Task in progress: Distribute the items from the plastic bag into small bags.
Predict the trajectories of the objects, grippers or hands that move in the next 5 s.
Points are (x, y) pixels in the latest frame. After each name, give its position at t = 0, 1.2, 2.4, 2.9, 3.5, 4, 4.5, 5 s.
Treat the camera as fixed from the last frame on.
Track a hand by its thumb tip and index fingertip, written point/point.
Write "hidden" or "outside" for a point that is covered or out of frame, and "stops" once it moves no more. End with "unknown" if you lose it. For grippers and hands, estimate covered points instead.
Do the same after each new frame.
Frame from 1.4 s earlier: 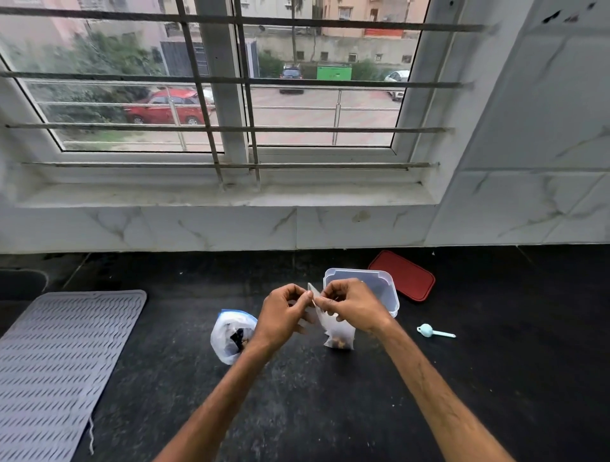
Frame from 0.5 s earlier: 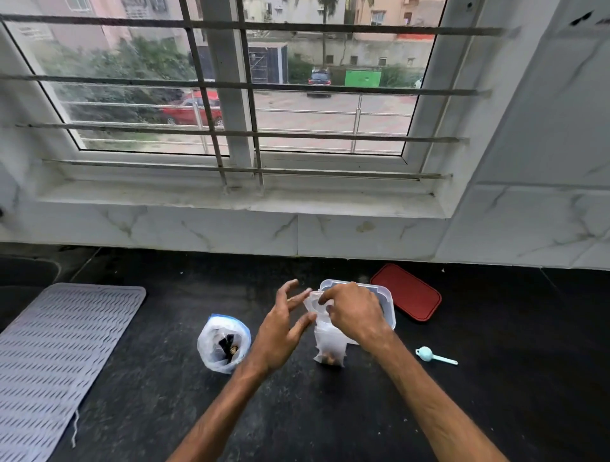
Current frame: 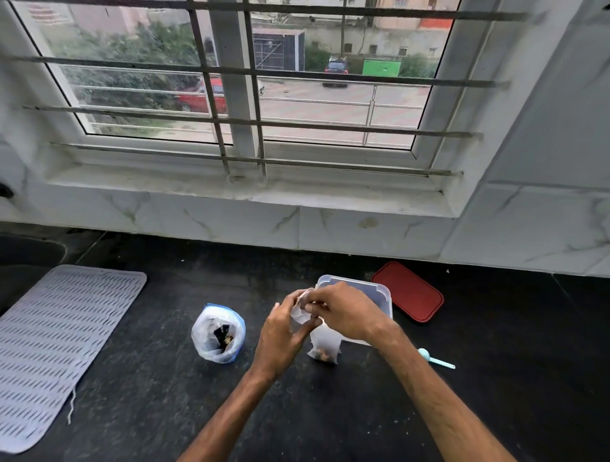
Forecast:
light teal measuring scoop: (434, 359) (434, 359) (434, 359) (426, 351) (267, 319) (211, 340) (218, 351) (216, 358)
small clear zip bag: (304, 309) (302, 320) (326, 362) (318, 369) stops
blue-edged plastic bag of dark items: (218, 333) (218, 333) (218, 333) (218, 333) (218, 333) (212, 341) (218, 347) (213, 351)
left hand: (321, 317)/(312, 291) (313, 326)/(304, 299) (344, 352)/(332, 312) (330, 340)/(323, 306) (218, 347)/(198, 357) (201, 347)/(193, 358) (205, 349)/(207, 349) (194, 347)/(197, 352)
right hand: (307, 308)/(300, 309) (296, 341)/(283, 311) (366, 343)/(364, 327) (424, 354)/(423, 344) (273, 327)/(262, 314) (225, 343)/(220, 340) (227, 354)/(223, 362) (224, 357)/(217, 367)

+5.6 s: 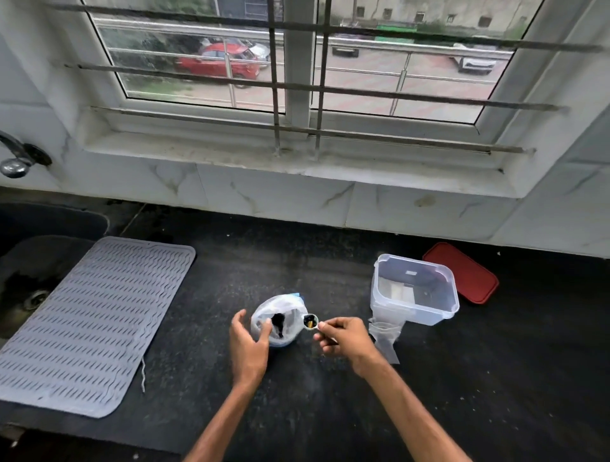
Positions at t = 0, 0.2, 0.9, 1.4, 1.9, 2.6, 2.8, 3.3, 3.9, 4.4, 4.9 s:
light teal measuring scoop: (317, 326) (344, 321) (433, 321) (446, 327) (447, 320) (430, 310) (357, 317) (288, 305) (286, 315) (287, 318) (305, 311)
small clear zip bag: (385, 344) (385, 344) (387, 338) (415, 332) (415, 332) (390, 361) stops
left hand: (265, 321)/(246, 314) (308, 330)/(296, 321) (401, 334)/(384, 322) (430, 332)/(413, 307) (429, 332)/(414, 307) (395, 330)/(368, 306) (304, 313)/(283, 299) (269, 324)/(262, 315) (266, 329)/(259, 313) (266, 322)/(252, 311) (270, 316)/(253, 303)
right hand: (319, 327)/(317, 331) (346, 323)/(343, 326) (430, 320)/(427, 325) (437, 317)/(434, 318) (432, 317)/(429, 315) (422, 309)/(420, 307) (351, 317)/(347, 316) (298, 309)/(296, 313) (293, 320)/(286, 322) (298, 320)/(289, 319) (314, 315)/(307, 314)

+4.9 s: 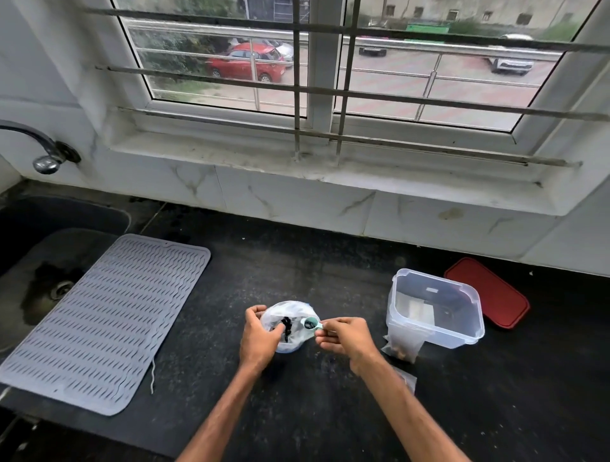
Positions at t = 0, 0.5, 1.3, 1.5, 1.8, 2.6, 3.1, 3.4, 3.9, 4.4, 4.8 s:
light teal measuring scoop: (317, 326) (387, 336) (457, 385) (445, 380) (443, 377) (440, 357) (424, 355) (420, 354) (423, 358) (423, 356) (432, 353)
small clear zip bag: (406, 381) (406, 381) (438, 397) (434, 395) (434, 392) (416, 371) (410, 366) (409, 366) (410, 367) stops
blue-edged plastic bag of dark items: (290, 326) (278, 333) stops
left hand: (281, 326)/(265, 311) (380, 426)/(368, 378) (426, 378)/(419, 397) (430, 382)/(430, 402) (426, 380)/(429, 401) (411, 358)/(411, 380) (405, 353)/(399, 367) (403, 356)/(402, 367) (416, 355)/(397, 347) (412, 353)/(403, 349) (414, 348)/(404, 346)
right hand: (326, 329)/(319, 328) (396, 336)/(388, 337) (466, 383)/(458, 382) (459, 404)/(453, 392) (457, 403)/(450, 388) (444, 370)/(439, 357) (434, 375)/(428, 361) (430, 374)/(426, 362) (423, 367)/(421, 359) (428, 367)/(424, 354) (433, 364)/(431, 350)

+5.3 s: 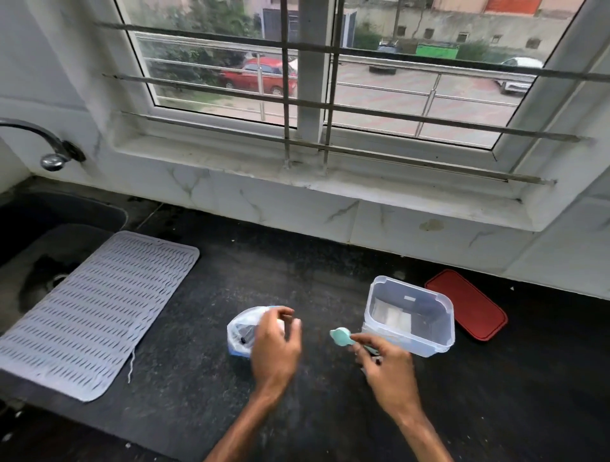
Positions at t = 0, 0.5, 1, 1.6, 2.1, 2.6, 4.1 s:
light teal measuring scoop: (350, 341) (298, 332) (256, 324) (256, 324) (264, 323) (293, 323) (409, 361)
left hand: (295, 320)/(291, 314) (243, 338)/(240, 341) (246, 326)/(230, 320) (249, 317)/(250, 316) (241, 317)/(228, 315) (247, 317)/(234, 305) (399, 387)/(382, 350)
right hand: (350, 350)/(348, 340) (270, 322)/(267, 322) (261, 325)/(257, 327) (264, 330)/(253, 331) (275, 324)/(266, 323) (300, 325)/(292, 323) (417, 374)/(416, 359)

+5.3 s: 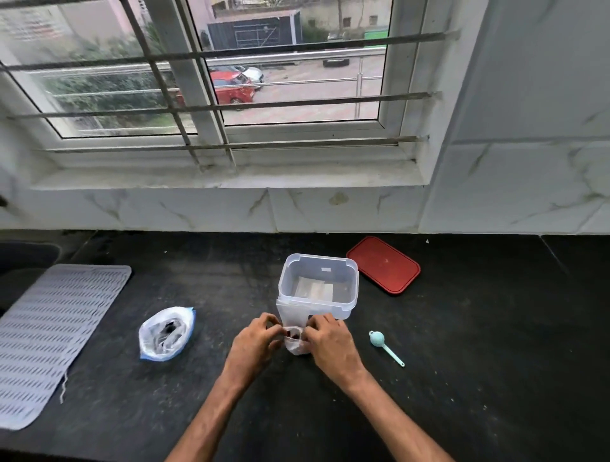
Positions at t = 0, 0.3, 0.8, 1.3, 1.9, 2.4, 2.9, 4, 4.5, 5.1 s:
small clear zip bag: (295, 341) (295, 336) (290, 318) (278, 319) (281, 330) (289, 332) (296, 328) (296, 333) stops
small clear zip bag: hidden hidden hidden hidden hidden hidden hidden (304, 289) (307, 292) (304, 269)
left hand: (281, 349)/(284, 336) (283, 336)/(285, 329) (276, 309)/(273, 308) (267, 307)/(263, 308) (267, 321)/(264, 321) (276, 323)/(271, 325) (280, 320)/(281, 317) (266, 326)/(267, 319) (264, 320)/(263, 314) (272, 302)/(272, 299)
right hand: (307, 353)/(305, 342) (306, 334)/(308, 328) (297, 308)/(296, 304) (267, 311)/(271, 309) (273, 320)/(274, 314) (295, 323)/(295, 323) (301, 301)/(307, 298) (318, 298)/(318, 302) (325, 294)/(326, 296) (310, 279)/(313, 279)

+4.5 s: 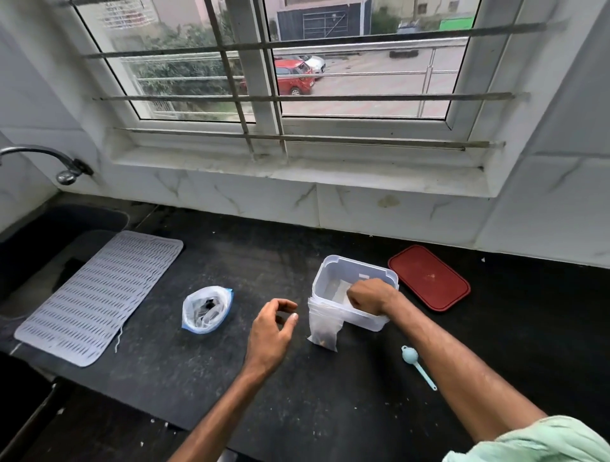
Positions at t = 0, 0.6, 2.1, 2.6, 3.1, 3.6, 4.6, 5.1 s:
small clear zip bag: (341, 293) (341, 271) (341, 289) (328, 303) (315, 315) (296, 307) (304, 336) (309, 336)
left hand: (295, 315)/(295, 309) (305, 299)/(306, 297) (338, 286)/(334, 296) (324, 287)/(327, 290) (329, 334)/(308, 292) (321, 321)/(309, 298) (303, 359)/(298, 317) (292, 341)/(292, 303)
right hand: (359, 298)/(360, 301) (346, 282)/(349, 282) (354, 284)/(356, 292) (341, 299)/(331, 290) (331, 332)/(305, 296) (317, 333)/(295, 326) (329, 347)/(312, 340) (339, 336)/(326, 322)

